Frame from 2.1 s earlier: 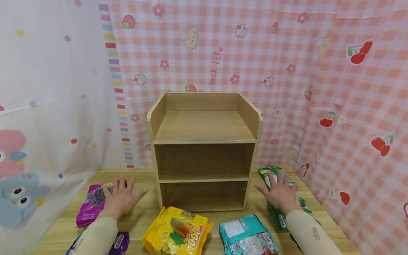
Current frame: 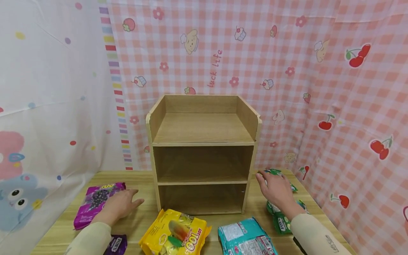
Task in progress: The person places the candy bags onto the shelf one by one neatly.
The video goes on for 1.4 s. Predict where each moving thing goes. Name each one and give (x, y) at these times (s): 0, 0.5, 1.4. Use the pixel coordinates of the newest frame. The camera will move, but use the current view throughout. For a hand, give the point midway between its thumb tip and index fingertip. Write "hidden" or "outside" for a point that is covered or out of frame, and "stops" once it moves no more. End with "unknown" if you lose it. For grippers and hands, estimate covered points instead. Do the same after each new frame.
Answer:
right hand: (254, 171) (247, 171) (244, 174)

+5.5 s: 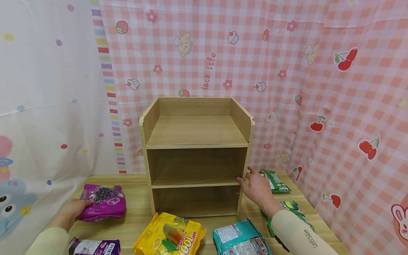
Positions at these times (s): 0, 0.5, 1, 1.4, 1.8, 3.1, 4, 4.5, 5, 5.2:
magenta grape candy bag: hidden hidden (113, 176) (111, 152) (106, 124) (173, 107) (174, 123) stops

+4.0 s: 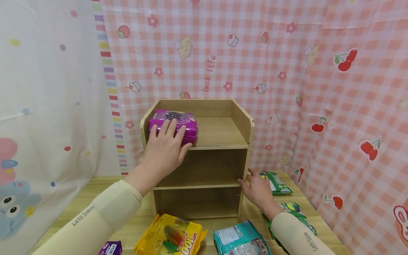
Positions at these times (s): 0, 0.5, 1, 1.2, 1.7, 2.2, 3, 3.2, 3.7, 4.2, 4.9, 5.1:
left hand: (188, 134) (186, 143) (186, 144) (187, 147) (188, 147) (187, 145) (187, 143) (187, 144) (179, 142) (166, 140) (148, 141) (147, 147)

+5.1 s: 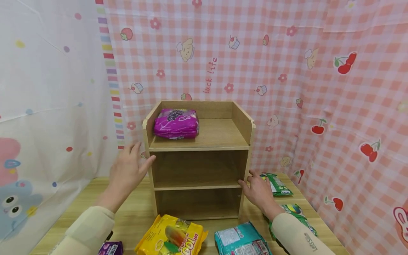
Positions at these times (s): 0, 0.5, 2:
left hand: (149, 148) (153, 162) (155, 178)

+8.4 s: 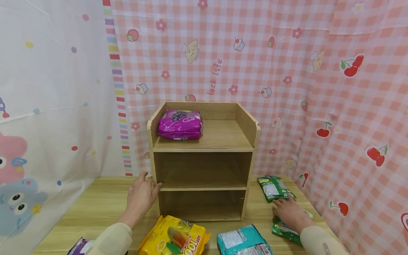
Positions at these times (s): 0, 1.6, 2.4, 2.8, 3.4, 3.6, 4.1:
green and yellow Fox's candy bag: (291, 224) (289, 223) (285, 222) (283, 222) (279, 205) (275, 198) (273, 180)
right hand: (274, 210) (293, 216) unknown

